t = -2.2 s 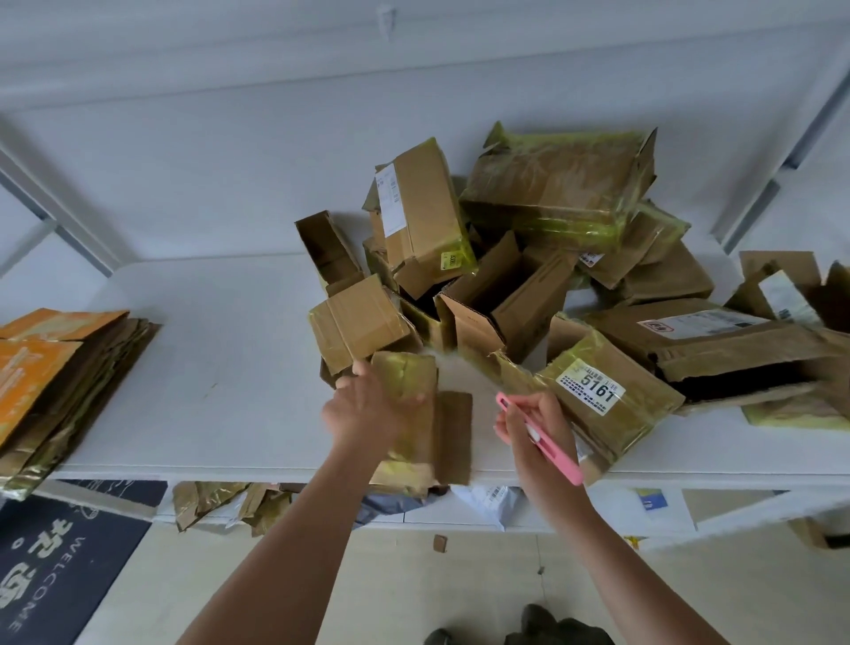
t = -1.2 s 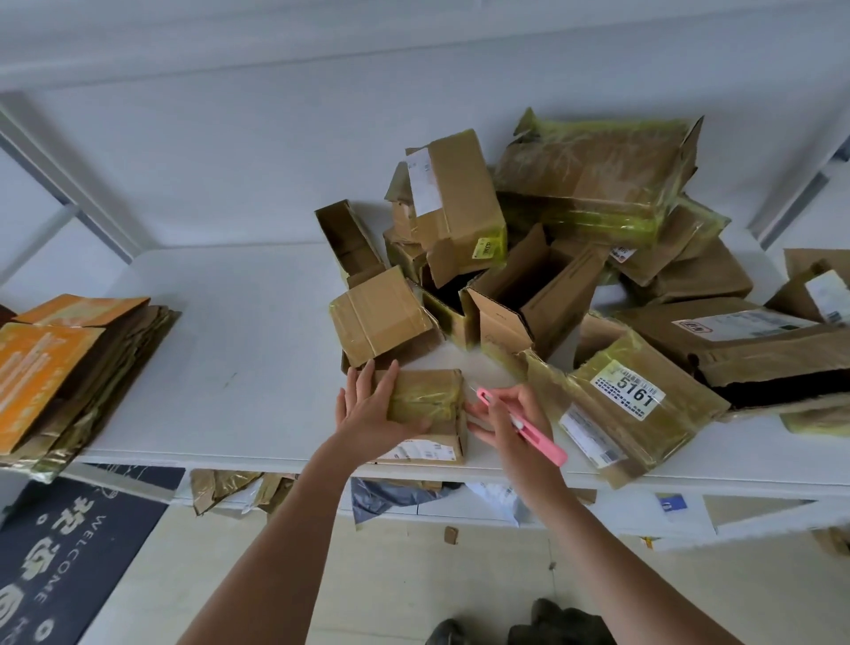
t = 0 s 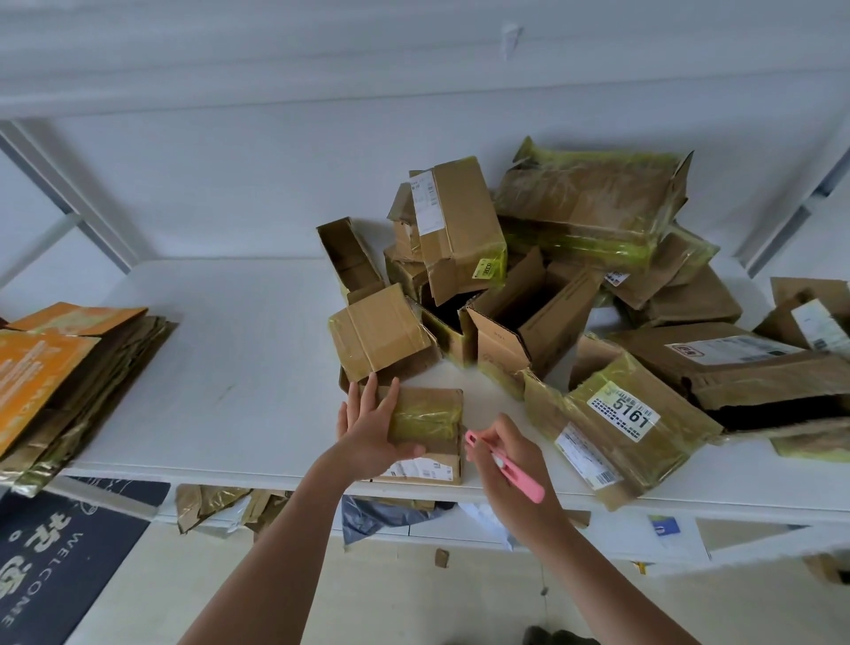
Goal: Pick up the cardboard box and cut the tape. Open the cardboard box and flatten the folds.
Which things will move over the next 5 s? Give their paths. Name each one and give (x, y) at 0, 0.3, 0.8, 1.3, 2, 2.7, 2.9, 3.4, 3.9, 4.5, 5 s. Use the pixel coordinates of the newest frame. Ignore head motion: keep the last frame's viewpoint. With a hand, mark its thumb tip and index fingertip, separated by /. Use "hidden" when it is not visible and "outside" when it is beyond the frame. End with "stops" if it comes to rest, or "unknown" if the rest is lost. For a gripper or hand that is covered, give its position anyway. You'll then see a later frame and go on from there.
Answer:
small cardboard box with yellow tape: (418, 432) (418, 432) (418, 433) (415, 433) (383, 435) (378, 438) (379, 438) (383, 438) stops
pink utility knife: (506, 467) (515, 436) (491, 464) (506, 443) (440, 453) stops
left hand: (425, 442)/(397, 373) (425, 441)/(397, 372) (423, 445)/(400, 371) (412, 447)/(407, 370) (368, 427)/(345, 403) (369, 428)/(332, 409) (370, 428)/(331, 408) (370, 428)/(333, 407) (369, 429)/(332, 407) (369, 428)/(333, 406) (361, 420)/(335, 403)
right hand: (472, 438)/(479, 454) (483, 409)/(487, 423) (467, 439)/(474, 456) (503, 427)/(495, 422) (404, 456)/(421, 427) (378, 423)/(395, 379) (378, 422)/(394, 378) (389, 423)/(402, 384) (391, 420)/(398, 384) (435, 401)/(433, 375) (424, 418)/(424, 396)

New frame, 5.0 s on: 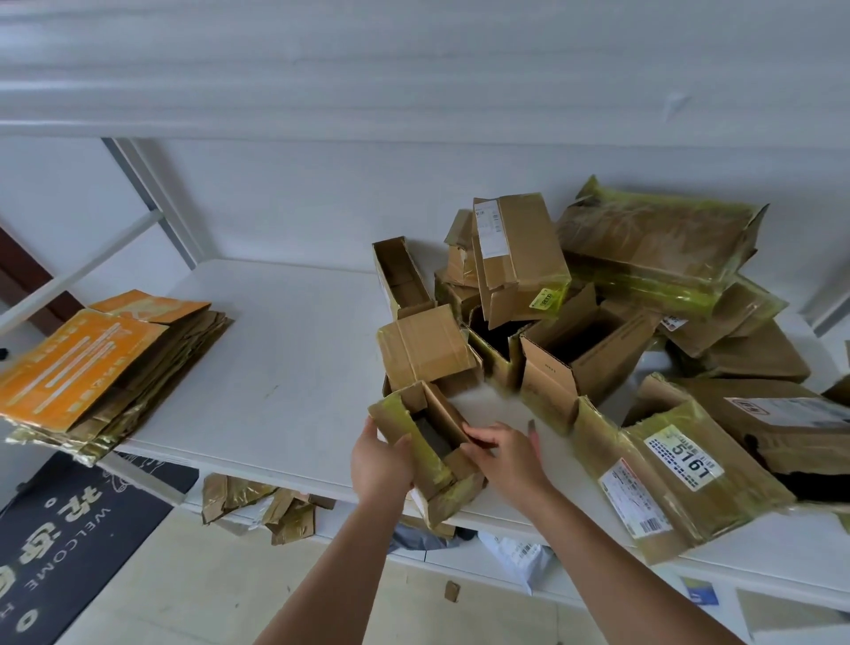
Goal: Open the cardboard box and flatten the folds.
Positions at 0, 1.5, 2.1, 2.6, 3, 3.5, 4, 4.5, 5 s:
small cardboard box with yellow tape: (426, 450) (422, 445) (423, 442) (388, 441) (412, 433) (407, 504) (409, 501) (410, 503) (273, 476)
left hand: (404, 434)/(379, 415) (366, 454)/(377, 441) (364, 440)/(378, 412) (338, 448)/(330, 449) (370, 468)/(370, 463) (334, 532)/(354, 541) (381, 513)/(347, 472) (367, 514)/(358, 525) (228, 519)/(229, 533)
right hand: (467, 440)/(468, 419) (458, 419)/(444, 399) (446, 443)/(476, 377) (450, 464)/(421, 419) (453, 411)/(434, 382) (453, 523)/(424, 493) (405, 526)/(419, 460) (407, 530)/(418, 461) (319, 480)/(319, 448)

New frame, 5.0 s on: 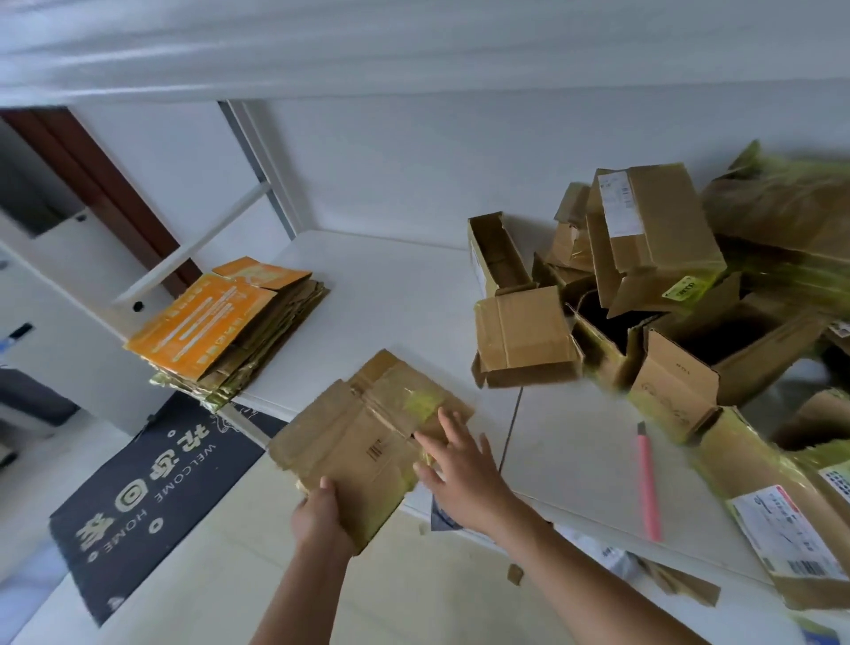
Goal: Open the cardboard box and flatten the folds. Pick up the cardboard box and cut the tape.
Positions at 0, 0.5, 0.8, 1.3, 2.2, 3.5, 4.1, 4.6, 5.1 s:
small cardboard box with yellow tape: (369, 446) (327, 378) (319, 366) (324, 359) stops
pink utility knife: (648, 483) (648, 483) (648, 483) (648, 483) (648, 483) (648, 483) (648, 483) (648, 483) (663, 473)
narrow taped cardboard box with label: (525, 336) (525, 336) (525, 336) (525, 336) (532, 354) (551, 441) (560, 464) (564, 466) (569, 466)
left hand: (328, 479)/(328, 491) (303, 398)/(279, 399) (310, 396)/(307, 364) (312, 392)/(311, 357) (406, 380)/(416, 372) (545, 428)/(530, 443) (556, 452)/(542, 480) (557, 453)/(543, 486) (560, 449)/(541, 478)
right hand: (416, 456)/(414, 424) (345, 386)/(364, 360) (340, 367)/(350, 353) (331, 372)/(359, 345) (526, 426)/(493, 365) (606, 436)/(587, 408) (602, 457)/(580, 437) (633, 469)/(635, 459) (635, 465)/(643, 454)

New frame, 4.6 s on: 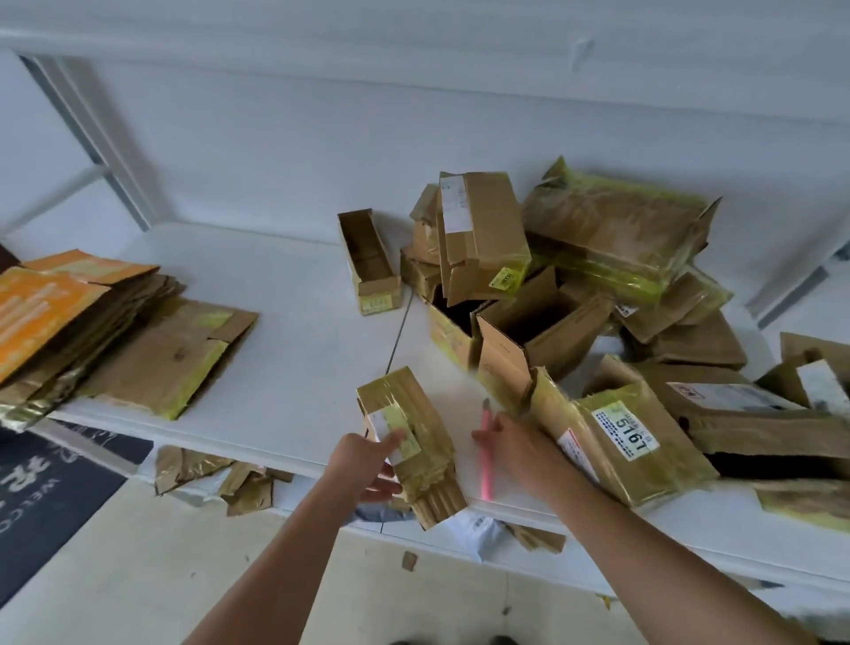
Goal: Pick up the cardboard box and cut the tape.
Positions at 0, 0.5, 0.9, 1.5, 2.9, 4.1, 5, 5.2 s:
pink utility knife: (486, 451) (493, 438) (432, 394) (429, 405) (492, 485) (527, 440) (517, 476) (529, 467)
left hand: (403, 432)/(392, 465) (406, 427)/(391, 457) (410, 433)/(385, 435) (401, 431)/(386, 437) (403, 426)/(376, 420) (438, 435)/(412, 380) stops
right hand: (472, 439)/(478, 430) (471, 435)/(476, 423) (407, 383)/(399, 372) (404, 394)/(404, 391) (452, 471)/(462, 481) (497, 419)/(495, 417) (485, 452)/(486, 463) (492, 448)/(490, 457)

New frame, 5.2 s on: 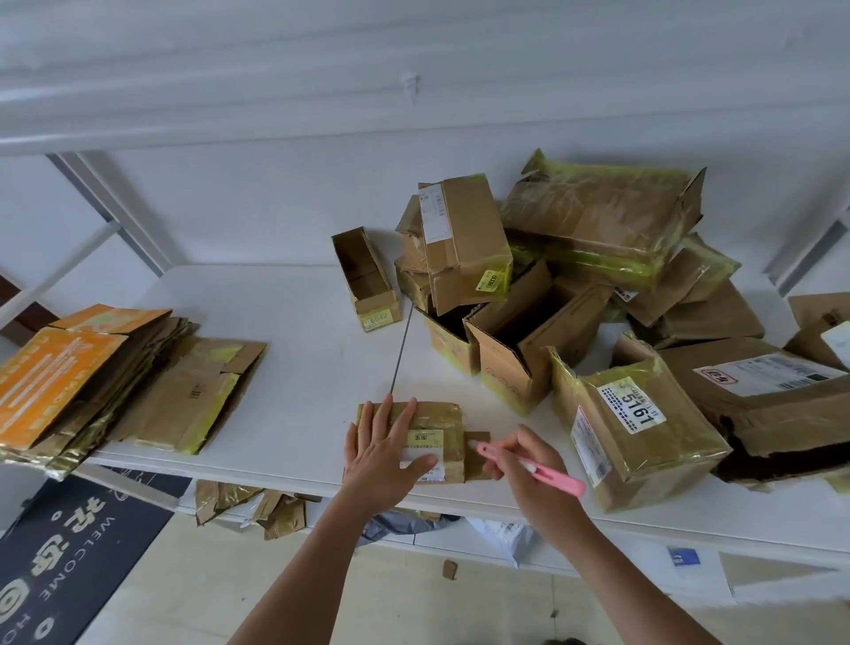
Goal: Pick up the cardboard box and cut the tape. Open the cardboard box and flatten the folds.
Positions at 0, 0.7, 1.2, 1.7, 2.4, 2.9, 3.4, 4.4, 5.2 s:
pink utility knife: (531, 469) (530, 482) (548, 479) (512, 450) (520, 458) (524, 474) (533, 454) (489, 455) (471, 474)
narrow taped cardboard box with label: (420, 442) (421, 440) (430, 466) (426, 449) (423, 450) (424, 449) (424, 450) (349, 452) (368, 454)
left hand: (435, 448)/(411, 393) (437, 445)/(412, 392) (415, 405)/(390, 382) (410, 414)/(399, 387) (445, 461)/(409, 390) (436, 465)/(409, 391) (437, 462)/(408, 390) (367, 414)/(317, 427) (358, 444)/(353, 454)
right hand: (494, 453)/(492, 463) (494, 462)/(493, 471) (515, 455)/(515, 460) (482, 423)/(481, 425) (487, 433)/(486, 436) (488, 448)/(488, 460) (496, 431)/(495, 439) (491, 444)/(493, 419) (348, 444)/(373, 385)

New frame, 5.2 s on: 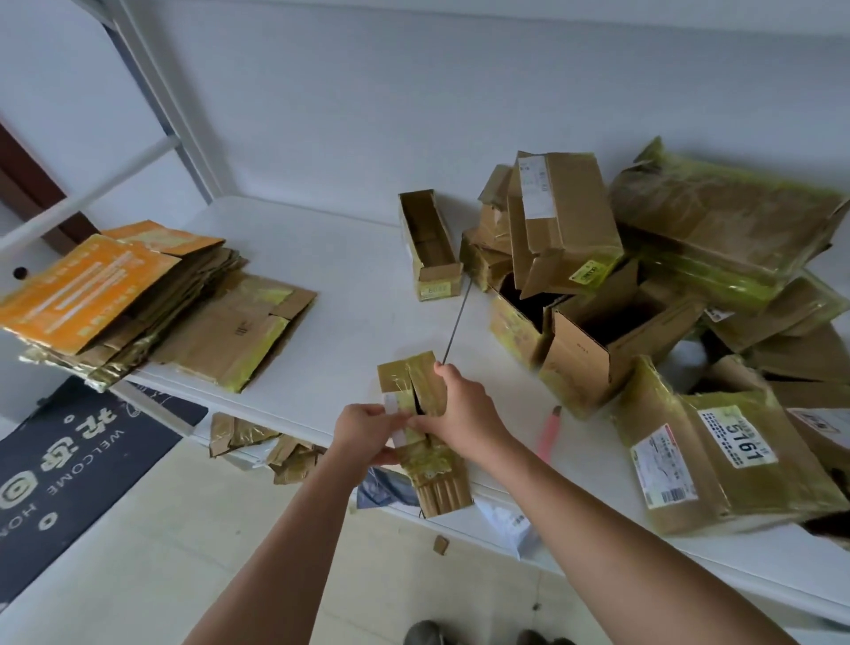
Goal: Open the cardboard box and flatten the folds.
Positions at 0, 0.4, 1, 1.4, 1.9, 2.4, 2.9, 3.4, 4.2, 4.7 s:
narrow taped cardboard box with label: (422, 428) (426, 425) (440, 393) (450, 378) (462, 394) (455, 401) (449, 399) (446, 402) (451, 385) (461, 408)
left hand: (414, 416)/(405, 425) (408, 413)/(405, 418) (408, 396)/(425, 392) (454, 405)/(434, 343) (437, 417)/(457, 366) (432, 417)/(419, 356) (446, 411)/(414, 369) (403, 443)/(426, 374) (462, 366)/(434, 365) (455, 458)/(459, 451)
right hand: (406, 414)/(436, 359) (437, 409)/(439, 364) (454, 384)/(477, 340) (462, 405)/(479, 373) (496, 438)/(484, 390) (495, 413)/(471, 371) (464, 400)/(449, 370) (465, 403)/(449, 375) (483, 405)/(484, 427) (495, 402)/(502, 419)

